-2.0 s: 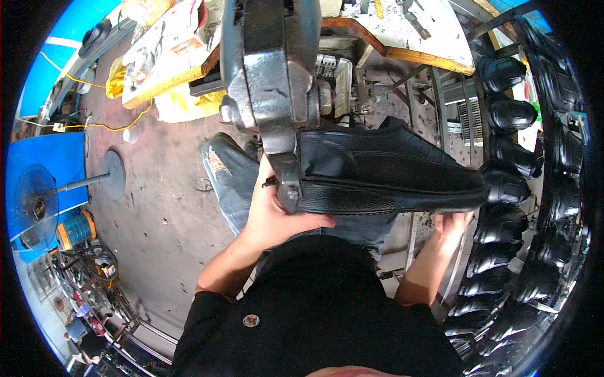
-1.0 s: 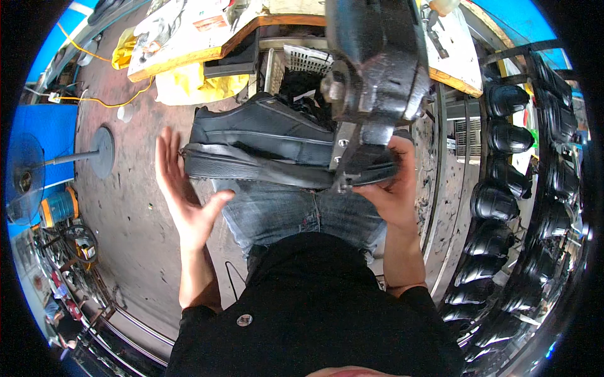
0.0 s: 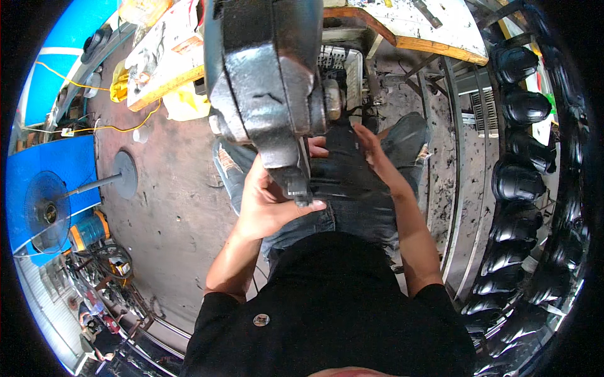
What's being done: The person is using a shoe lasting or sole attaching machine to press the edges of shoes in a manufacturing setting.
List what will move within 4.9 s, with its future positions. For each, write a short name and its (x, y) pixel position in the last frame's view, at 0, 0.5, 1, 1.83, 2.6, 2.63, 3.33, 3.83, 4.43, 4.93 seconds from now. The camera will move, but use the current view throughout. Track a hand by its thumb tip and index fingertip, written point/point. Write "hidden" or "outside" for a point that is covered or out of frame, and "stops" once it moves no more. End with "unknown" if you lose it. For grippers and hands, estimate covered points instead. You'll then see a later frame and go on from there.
black leather shoe: (344, 170) (377, 149) (376, 156) (336, 165) (323, 169) (320, 169) (335, 154) (334, 160) (344, 162) (358, 163)
left hand: (325, 205)/(313, 149) (327, 200)/(296, 140) (286, 193)/(273, 146) (309, 200)/(296, 135) (316, 210)/(290, 144) (318, 212)/(294, 145) (322, 209)/(303, 144) (318, 207)/(298, 143) (322, 209)/(302, 139) (337, 208)/(321, 143)
right hand: (359, 170)/(359, 124) (432, 171)/(438, 107) (444, 192)/(463, 102) (340, 208)/(345, 134) (333, 213)/(352, 144) (332, 211)/(347, 148) (348, 189)/(361, 134) (359, 187)/(371, 133) (380, 193)/(384, 137) (405, 193)/(400, 138)

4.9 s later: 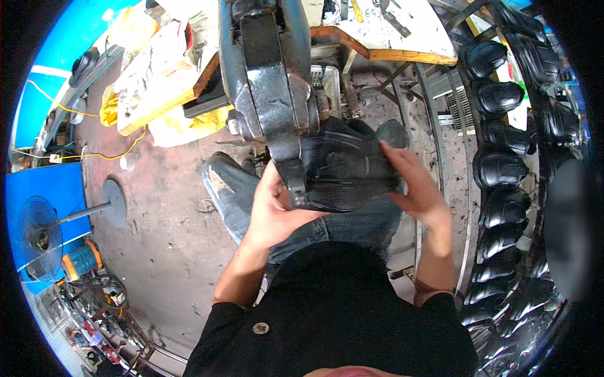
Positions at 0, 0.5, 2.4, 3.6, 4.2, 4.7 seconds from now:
black leather shoe: (344, 170) (364, 170) (319, 168) (563, 252) hidden hidden
black leather shoe: (539, 60) (539, 60) (539, 60) (539, 60) (531, 50) (531, 110)
left hand: (329, 213)/(308, 154) (330, 216)/(312, 161) (303, 210)/(276, 156) (340, 187)/(353, 185) (312, 190)/(320, 185) (338, 185)/(341, 163)
right hand: (392, 194)/(381, 142) (423, 200)/(407, 143) (349, 197)/(330, 130) unknown

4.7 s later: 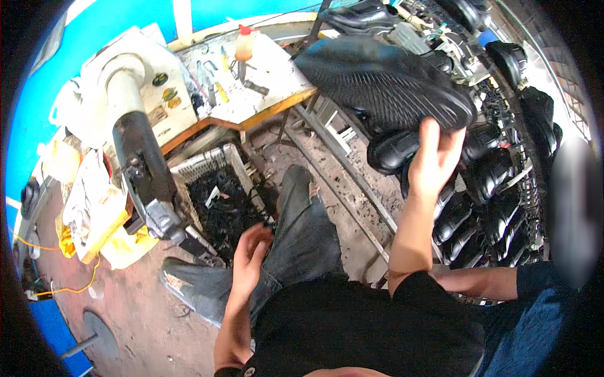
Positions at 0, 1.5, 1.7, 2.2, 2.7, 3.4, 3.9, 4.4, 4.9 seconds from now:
black leather shoe: (385, 87) (340, 184) (327, 188) (393, 29) (386, 36) stops
black leather shoe: (508, 62) (508, 62) (508, 62) (508, 62) (508, 62) (508, 62) (508, 62) (508, 62) (543, 125)
left hand: (262, 242)/(258, 224) (272, 216)/(266, 197) (260, 220)/(254, 202) (260, 248)/(262, 237) (253, 253)/(254, 243) (266, 255)/(268, 245) (269, 253)/(270, 243) (271, 258)/(272, 248) (278, 255)/(281, 244)
right hand: (420, 114)/(438, 96) (391, 188)/(405, 145) (367, 200)/(385, 153) (385, 41)/(392, 20) (437, 121)/(454, 101) (442, 130)/(456, 109) (500, 69)/(516, 50) (468, 106)/(478, 86) (539, 163)/(561, 159)

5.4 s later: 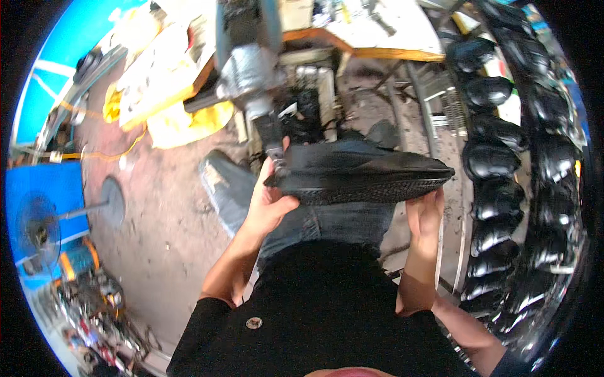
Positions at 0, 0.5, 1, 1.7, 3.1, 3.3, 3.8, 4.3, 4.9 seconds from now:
black leather shoe: (359, 172) (359, 155) (341, 152) (262, 154) (346, 137) (351, 145) (353, 149) (333, 149) (248, 168)
left hand: (299, 200)/(283, 144) (301, 206)/(269, 127) (262, 200)/(241, 135) (252, 201)/(202, 147) (270, 190)/(256, 154) (293, 189)/(275, 147) (292, 188)/(275, 145) (236, 187)/(239, 158) (203, 207)/(155, 174)
right hand: (433, 194)/(430, 164) (433, 178)/(438, 137) (415, 179)/(433, 128) (303, 183)/(314, 132) (402, 164)/(424, 85) (394, 163)/(413, 104) (395, 170)/(416, 111) (390, 184)/(413, 89) (303, 198)/(307, 129)

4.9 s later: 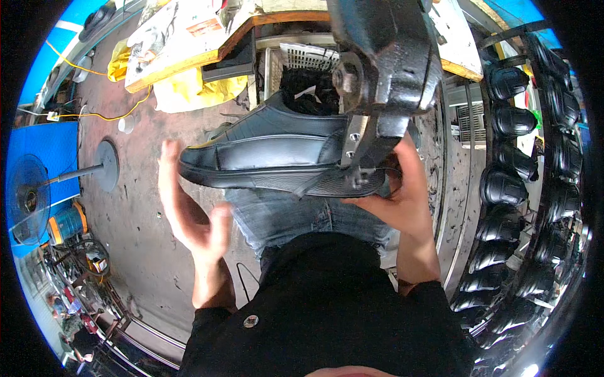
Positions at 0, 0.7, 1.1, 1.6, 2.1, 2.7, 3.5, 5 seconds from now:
black leather shoe: (288, 156) (334, 166) (371, 162) (569, 234) hidden hidden hidden hidden
black leather shoe: hidden hidden hidden hidden hidden (424, 188) (330, 152) (360, 155)
left hand: (235, 197)/(178, 149) (330, 211)/(306, 128) (337, 203)/(301, 129) (313, 165)/(316, 139) (328, 186)/(334, 162) (353, 199)/(347, 132) (251, 193)/(225, 118) (344, 199)/(342, 147)
right hand: (347, 201)/(365, 129) (343, 202)/(361, 150) (422, 199)/(440, 161) (534, 310)/(551, 323) unknown

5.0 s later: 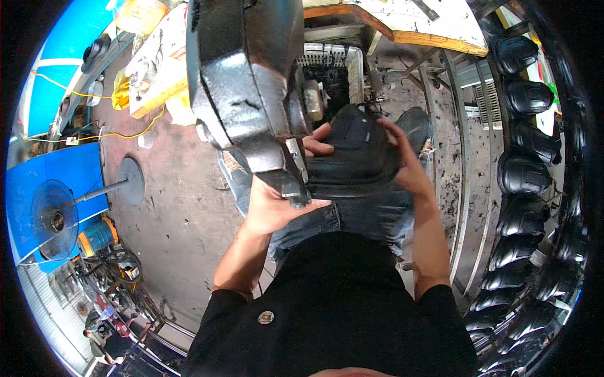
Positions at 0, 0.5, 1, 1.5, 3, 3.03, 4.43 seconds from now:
black leather shoe: (351, 156) (375, 144) (328, 166) (284, 167) (343, 166) (343, 167) (346, 160)
left hand: (330, 207)/(319, 155) (304, 195)/(285, 137) (263, 196)/(256, 149) (283, 214)/(224, 153) (324, 212)/(297, 148) (324, 212)/(298, 150) (337, 216)/(302, 142)
right hand: (377, 181)/(381, 120) (446, 174)/(464, 92) (407, 202)/(439, 112) (328, 210)/(332, 134) (380, 196)/(384, 142) (381, 196)/(386, 142) (386, 186)/(395, 144)

